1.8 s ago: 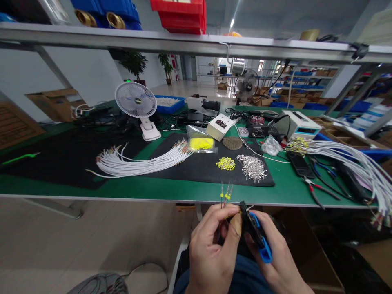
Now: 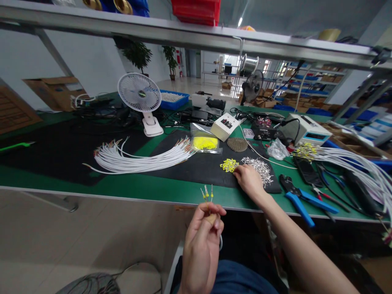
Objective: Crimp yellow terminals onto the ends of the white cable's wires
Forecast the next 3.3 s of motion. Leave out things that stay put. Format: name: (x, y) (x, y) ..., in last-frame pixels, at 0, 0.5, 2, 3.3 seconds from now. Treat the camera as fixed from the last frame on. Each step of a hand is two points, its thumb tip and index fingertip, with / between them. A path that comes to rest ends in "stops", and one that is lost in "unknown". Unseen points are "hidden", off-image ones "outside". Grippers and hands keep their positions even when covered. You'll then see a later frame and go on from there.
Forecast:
white cable with yellow terminals: (208, 204) (214, 206) (236, 230) (228, 222)
yellow terminal: hidden hidden (266, 243) (259, 234)
left hand: (215, 212)/(216, 209) (220, 210)/(223, 208) (257, 245)/(262, 245) (248, 238)/(253, 237)
right hand: (234, 174)/(236, 172) (232, 174)/(234, 171) (265, 247)/(264, 244) (294, 211)/(308, 194)

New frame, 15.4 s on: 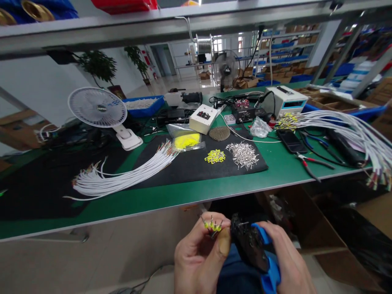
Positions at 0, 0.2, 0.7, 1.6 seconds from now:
white cable with yellow terminals: (212, 231) (212, 231) (212, 236) (227, 246)
left hand: (230, 230)/(229, 232) (231, 231)/(229, 233) (230, 234)/(231, 237) (241, 240)/(245, 242)
right hand: (269, 260)/(257, 228) (268, 262)/(256, 229) (266, 259)/(256, 230) (250, 250)/(244, 239)

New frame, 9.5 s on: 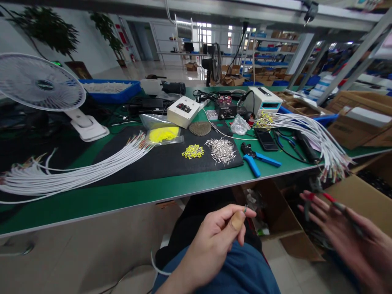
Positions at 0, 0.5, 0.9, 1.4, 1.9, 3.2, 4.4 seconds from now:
white cable with bare wire ends: (160, 271) (187, 261) (193, 264) (191, 266) (190, 267) (198, 261) (199, 259)
red-handled wire cutters: (325, 204) (304, 227) (301, 213) (297, 213) (297, 214) (292, 244) (296, 242)
left hand: (245, 211)/(256, 218) (270, 217)/(277, 229) (282, 233)/(283, 254) (278, 233)/(280, 257) (276, 233)/(278, 245) (283, 228)/(285, 241) (284, 226)/(287, 238)
right hand: (345, 207)/(320, 197) (314, 245)/(302, 234) (280, 231)/(278, 231) (280, 230)/(279, 233) (280, 226)/(279, 233) (290, 253)/(276, 242) (293, 246)/(279, 242)

